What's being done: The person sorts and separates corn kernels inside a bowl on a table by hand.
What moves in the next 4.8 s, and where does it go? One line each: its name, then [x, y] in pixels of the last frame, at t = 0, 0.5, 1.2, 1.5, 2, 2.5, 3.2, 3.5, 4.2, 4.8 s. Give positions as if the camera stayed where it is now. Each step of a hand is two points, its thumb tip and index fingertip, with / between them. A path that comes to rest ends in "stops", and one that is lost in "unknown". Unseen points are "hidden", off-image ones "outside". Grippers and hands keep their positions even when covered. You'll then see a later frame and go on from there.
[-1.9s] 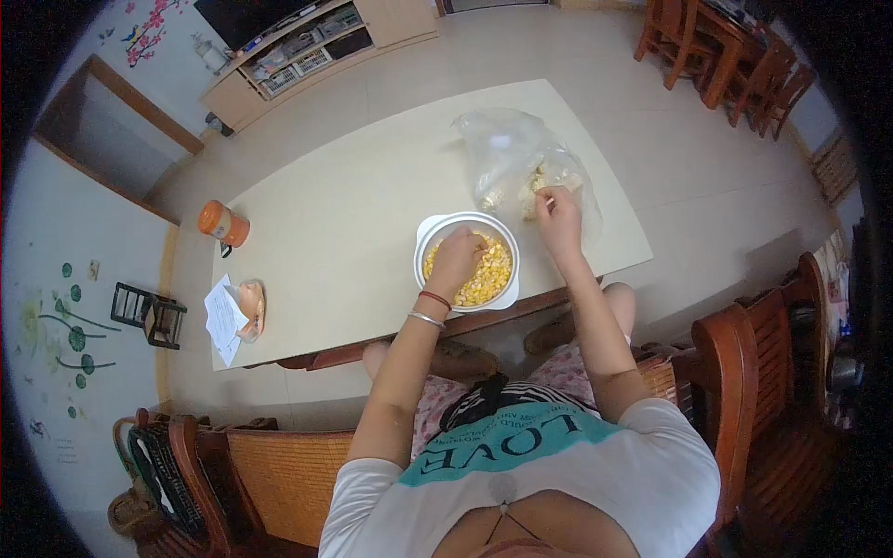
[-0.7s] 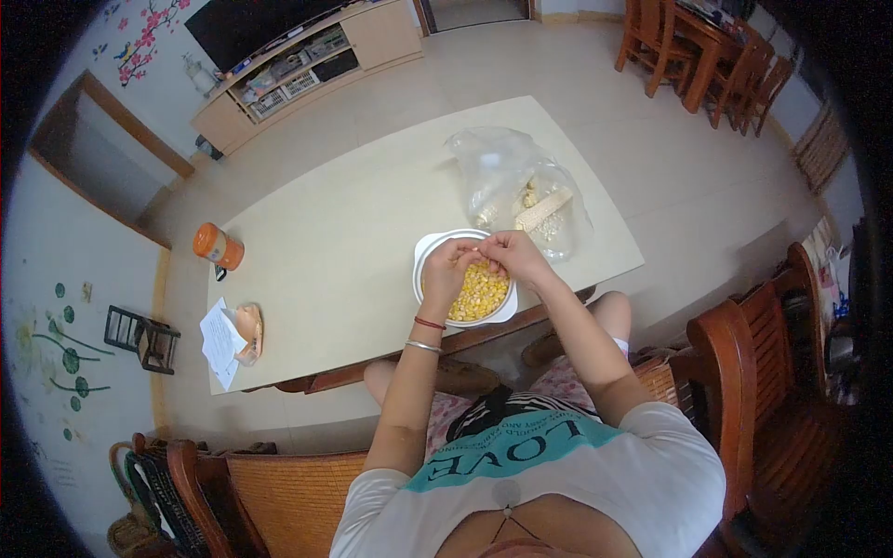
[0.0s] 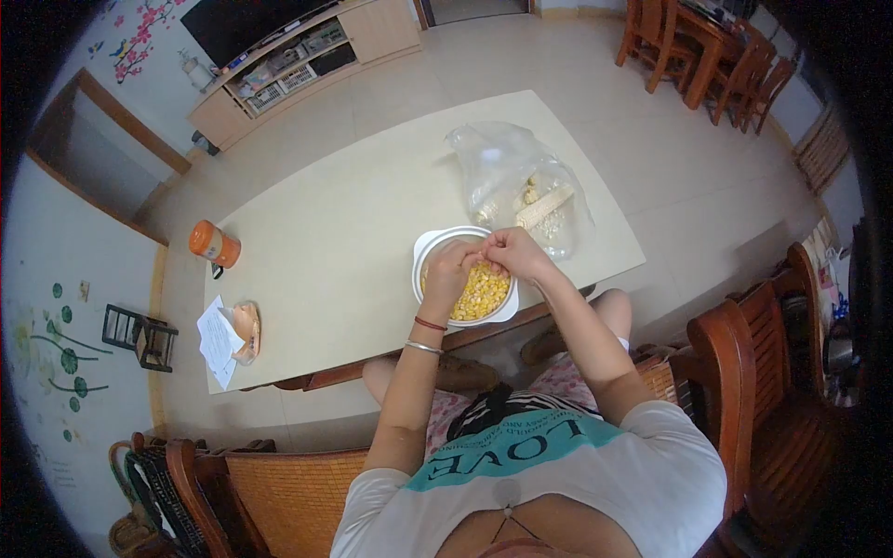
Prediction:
left hand: [477, 256]/[477, 250] [477, 255]/[476, 247] [481, 260]/[481, 256] [494, 270]/[495, 264] [483, 256]/[480, 252] stops
right hand: [483, 252]/[484, 258] [487, 248]/[484, 254] [561, 206]/[557, 216] [554, 215]/[557, 218] [502, 242]/[500, 238] [485, 250]/[486, 252] stops

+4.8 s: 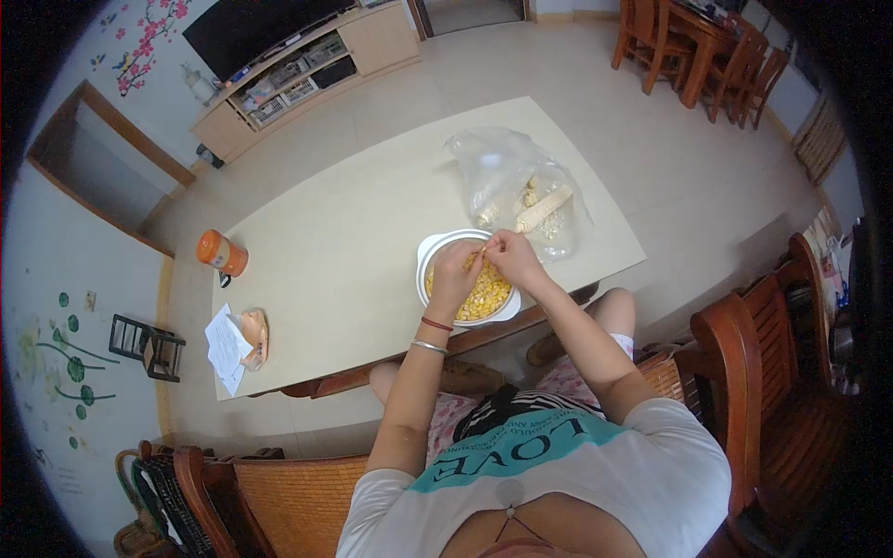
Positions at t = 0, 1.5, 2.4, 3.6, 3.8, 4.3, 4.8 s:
right hand: [489, 250]/[489, 252] [531, 222]/[531, 220] [501, 247]/[501, 244] [487, 247]/[486, 252] stops

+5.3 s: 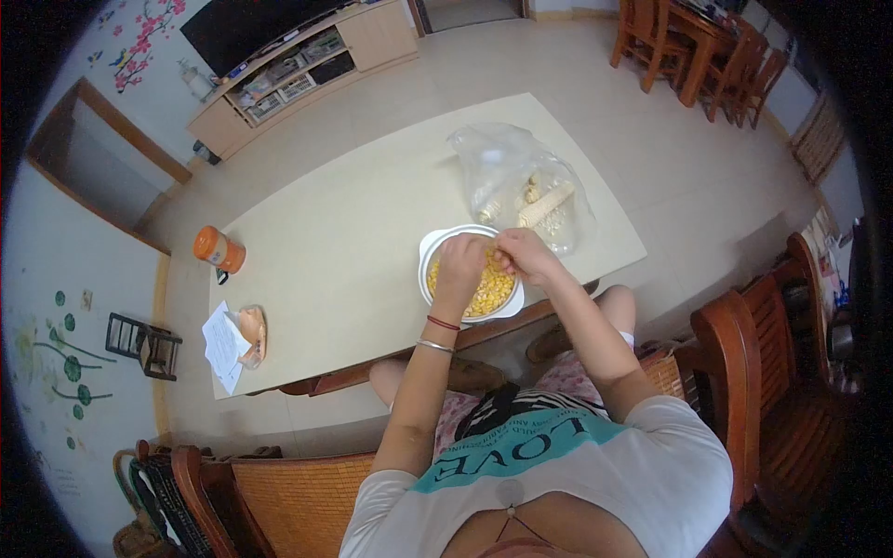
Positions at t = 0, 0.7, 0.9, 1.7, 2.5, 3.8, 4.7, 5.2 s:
left hand: [484, 251]/[485, 243] [495, 260]/[494, 256] [502, 274]/[493, 265] [494, 255]/[492, 253] [462, 258]/[462, 254] stops
right hand: [496, 240]/[496, 250] [552, 208]/[554, 209] [546, 209]/[546, 210] [538, 227]/[537, 222] [472, 255]/[472, 258] stops

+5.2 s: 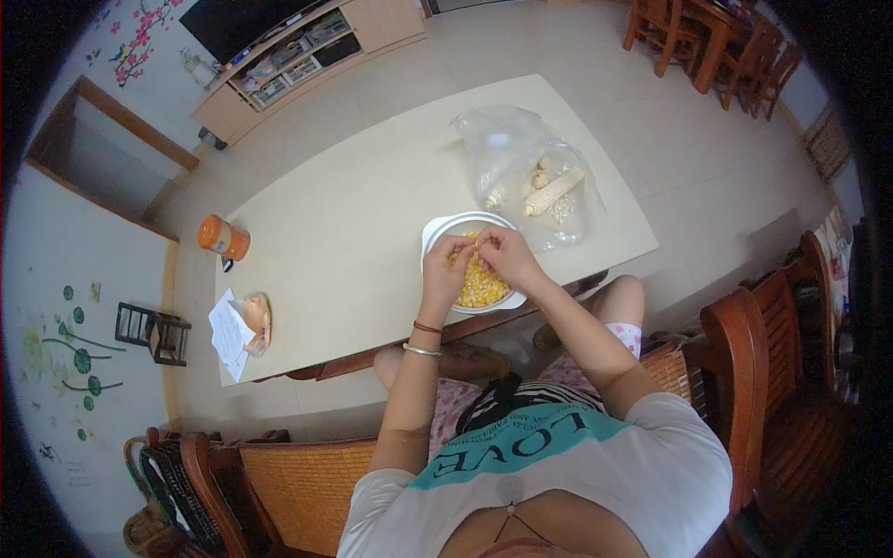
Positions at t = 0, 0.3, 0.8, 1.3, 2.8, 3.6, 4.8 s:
left hand: [469, 247]/[469, 242] [458, 247]/[459, 240] [508, 271]/[504, 257] [483, 258]/[485, 249] [444, 246]/[451, 241] stops
right hand: [478, 247]/[478, 251] [544, 197]/[540, 199] [566, 199]/[570, 203] [573, 207]/[573, 207] [465, 245]/[476, 244] [488, 261]/[490, 259] [482, 257]/[486, 260]

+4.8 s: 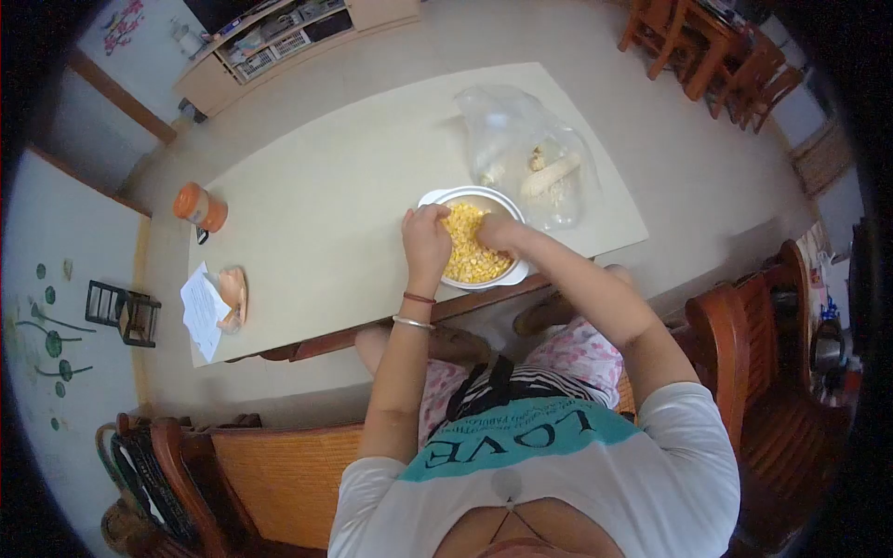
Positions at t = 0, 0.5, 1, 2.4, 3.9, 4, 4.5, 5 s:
left hand: [436, 218]/[445, 213] [448, 228]/[457, 226] [451, 228]/[459, 226] [464, 217]/[465, 211] stops
right hand: [479, 233]/[482, 237] [482, 235]/[479, 232] [473, 246]/[479, 232] [471, 215]/[471, 223] [475, 216]/[474, 224] [475, 215]/[473, 222] [474, 217]/[472, 222] [482, 206]/[479, 213]

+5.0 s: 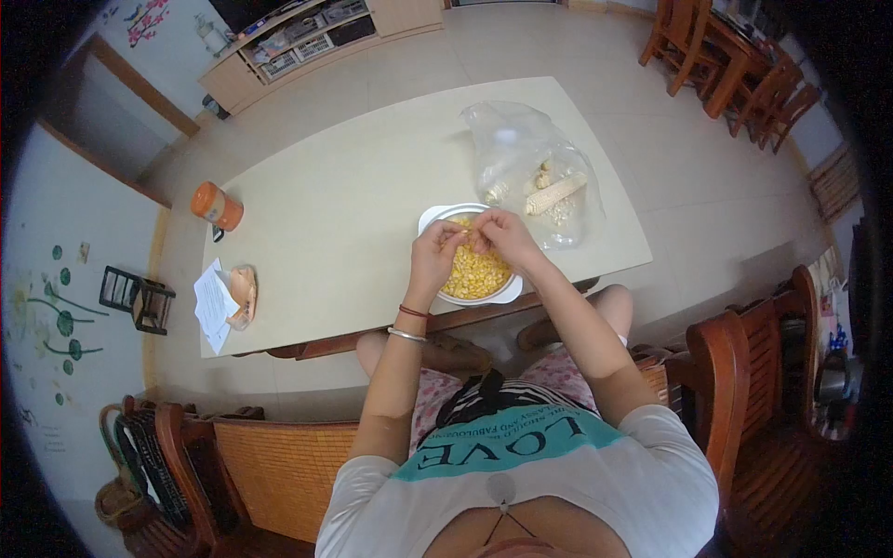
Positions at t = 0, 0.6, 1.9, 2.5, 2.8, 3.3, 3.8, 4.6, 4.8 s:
left hand: [462, 235]/[460, 233] [465, 233]/[466, 223] [483, 244]/[482, 239] [470, 230]/[472, 232] [474, 236]/[476, 235] [472, 239]/[474, 235] [473, 238]/[476, 236] [467, 229]/[471, 221] [463, 231]/[467, 227]
right hand: [479, 225]/[476, 231] [567, 196]/[574, 199] [497, 232]/[498, 228] [480, 242]/[480, 238] [480, 240]/[481, 240] [486, 242]/[484, 243] [485, 242]/[483, 241] [571, 205]/[568, 213] [568, 211]/[572, 211]

